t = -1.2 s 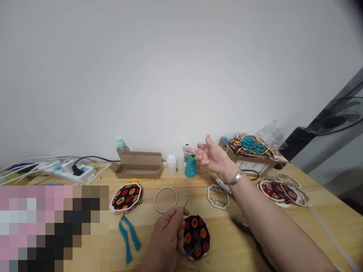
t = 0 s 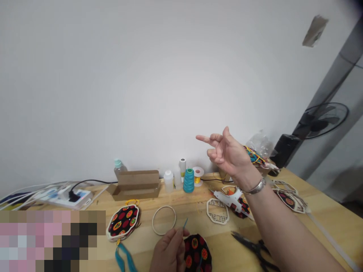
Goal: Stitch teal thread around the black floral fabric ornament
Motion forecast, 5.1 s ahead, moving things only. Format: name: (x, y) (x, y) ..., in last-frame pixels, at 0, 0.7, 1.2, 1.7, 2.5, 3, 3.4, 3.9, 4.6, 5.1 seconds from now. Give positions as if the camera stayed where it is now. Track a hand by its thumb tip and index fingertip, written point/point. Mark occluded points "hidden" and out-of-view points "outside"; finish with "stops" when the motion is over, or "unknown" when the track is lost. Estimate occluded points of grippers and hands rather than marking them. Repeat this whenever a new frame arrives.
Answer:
black scissors: (256, 249) (256, 249) (256, 249) (256, 249) (256, 249) (256, 249) (258, 251) (250, 251) (219, 236) (215, 240)
right hand: (226, 125)/(215, 139) (274, 124)/(244, 137) (202, 200)/(199, 199) (186, 228)/(186, 241) (189, 220)/(191, 229) (200, 209)/(204, 217) (266, 253)/(263, 250) (264, 269)/(261, 267) (215, 249)/(226, 255) (211, 255)/(223, 265)

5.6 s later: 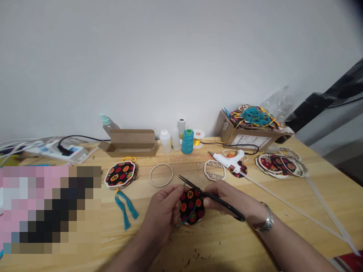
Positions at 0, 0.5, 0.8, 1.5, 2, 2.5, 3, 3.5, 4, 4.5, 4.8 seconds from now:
teal thread strand: (184, 186) (183, 186) (183, 185) (173, 180) (173, 184) (182, 191) (185, 190) (188, 185) (179, 179) (172, 174) (185, 181)
black scissors: (209, 196) (208, 195) (208, 196) (228, 207) (251, 208) (263, 208) stops
left hand: (185, 185)/(189, 190) (184, 185)/(189, 190) (182, 184)/(187, 188) (175, 179)/(178, 183) (167, 177)/(181, 182) (173, 180)/(185, 195) (186, 186)/(188, 197) (187, 188)/(190, 193) (178, 183)/(181, 185) (172, 181)/(178, 181) (186, 186)/(189, 192)
right hand: (202, 205)/(217, 210) (201, 206)/(218, 209) (201, 205)/(217, 208) (241, 215)/(242, 215) (255, 206)/(257, 211) (183, 191)/(179, 182) (188, 185)/(189, 189) (195, 181)/(195, 185) (200, 194)/(200, 195) (197, 193)/(198, 198) (193, 200)/(194, 205)

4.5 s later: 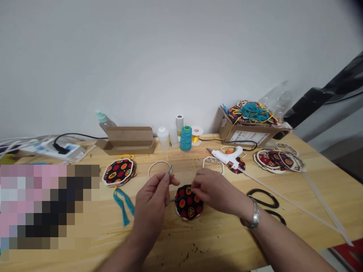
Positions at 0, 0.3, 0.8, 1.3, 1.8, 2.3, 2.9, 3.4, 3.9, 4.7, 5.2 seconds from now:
teal thread strand: (170, 171) (183, 177) (186, 181) (187, 181) (188, 181) (186, 179) (189, 184) (189, 169) (188, 182) (178, 183) (178, 222)
left hand: (170, 177)/(176, 177) (184, 182)/(187, 188) (185, 185)/(188, 194) (187, 184)/(187, 196) (187, 184)/(189, 192) (186, 181)/(188, 189) (189, 186)/(192, 192) (176, 182)/(173, 171) (186, 186)/(191, 197) (182, 182)/(185, 186) (184, 183)/(185, 188)
right hand: (195, 189)/(196, 194) (191, 195)/(192, 200) (192, 186)/(192, 191) (193, 182)/(193, 187) (195, 180)/(195, 185) (190, 178)/(188, 182) (189, 177)/(190, 180) (212, 158)/(211, 162) (191, 207)/(190, 214) (187, 254)/(190, 256) (186, 198)/(191, 210)

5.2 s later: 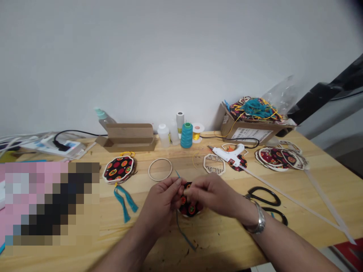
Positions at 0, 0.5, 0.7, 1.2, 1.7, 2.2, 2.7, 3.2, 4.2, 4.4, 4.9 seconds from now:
teal thread strand: (178, 219) (175, 226) (175, 227) (175, 227) (172, 221) (169, 215) (168, 214) (169, 215) (169, 224) (171, 228) (170, 225)
black scissors: (256, 199) (256, 199) (256, 199) (256, 199) (256, 199) (256, 199) (256, 199) (256, 199) (248, 200) (249, 199) (228, 198)
left hand: (184, 181)/(186, 185) (189, 186)/(187, 198) (189, 186)/(187, 199) (187, 182)/(188, 190) (186, 182)/(188, 184) (181, 180)/(183, 182) (179, 178)/(183, 182) (180, 180)/(184, 183) (179, 178)/(184, 184) (181, 179)/(185, 183) (180, 177)/(185, 181)
right hand: (186, 195)/(191, 208) (183, 184)/(183, 189) (183, 181)/(187, 186) (185, 178)/(188, 182) (191, 159)/(193, 164) (191, 122)/(192, 125) (188, 94)/(188, 95) (194, 80)/(192, 82) (260, 202)/(253, 195) (268, 209)/(253, 193) (221, 209)/(230, 207)

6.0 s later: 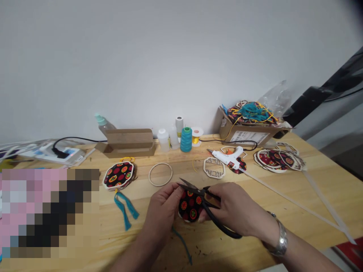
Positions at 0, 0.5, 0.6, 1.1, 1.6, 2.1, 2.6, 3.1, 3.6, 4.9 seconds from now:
black scissors: (205, 197) (206, 197) (206, 197) (207, 196) (225, 207) (253, 208) (248, 209) stops
left hand: (187, 188)/(191, 186) (188, 188)/(193, 187) (188, 189)/(193, 188) (188, 188)/(193, 187) (186, 184)/(187, 187) (167, 175)/(185, 179) (167, 177)/(188, 177) (177, 180)/(189, 178) (190, 188)/(193, 196) (185, 185)/(186, 192)
right hand: (202, 210)/(214, 208) (204, 210)/(217, 209) (203, 210)/(216, 209) (205, 209)/(216, 208) (229, 222)/(237, 220) (265, 212)/(266, 215) (183, 198)/(182, 196) (185, 190)/(186, 194) (191, 185)/(192, 190) (204, 185)/(204, 189)

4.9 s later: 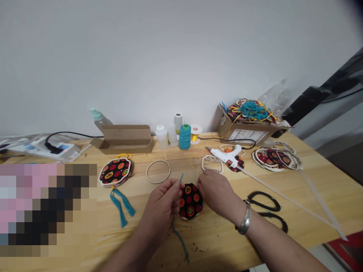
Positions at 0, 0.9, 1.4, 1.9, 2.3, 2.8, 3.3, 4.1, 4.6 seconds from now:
teal thread strand: (174, 224) (175, 226) (173, 225) (174, 225) (174, 225) (176, 223) (175, 221) (176, 223) (172, 216)
black scissors: (254, 205) (254, 205) (254, 205) (254, 205) (254, 205) (254, 205) (245, 194) (254, 194) (254, 194)
left hand: (182, 182)/(183, 189) (181, 183)/(183, 192) (179, 181)/(180, 189) (181, 181)/(181, 189) (179, 180)/(179, 188) (176, 178)/(175, 183) (175, 178)/(173, 183) (181, 181)/(181, 189) (177, 178)/(181, 183)
right hand: (202, 183)/(202, 187) (204, 173)/(205, 178) (204, 160)/(202, 162) (198, 155)/(198, 160) (187, 200)/(182, 205) (203, 205)/(194, 208) (258, 202)/(240, 188) (186, 174)/(192, 179) (186, 173)/(187, 178)

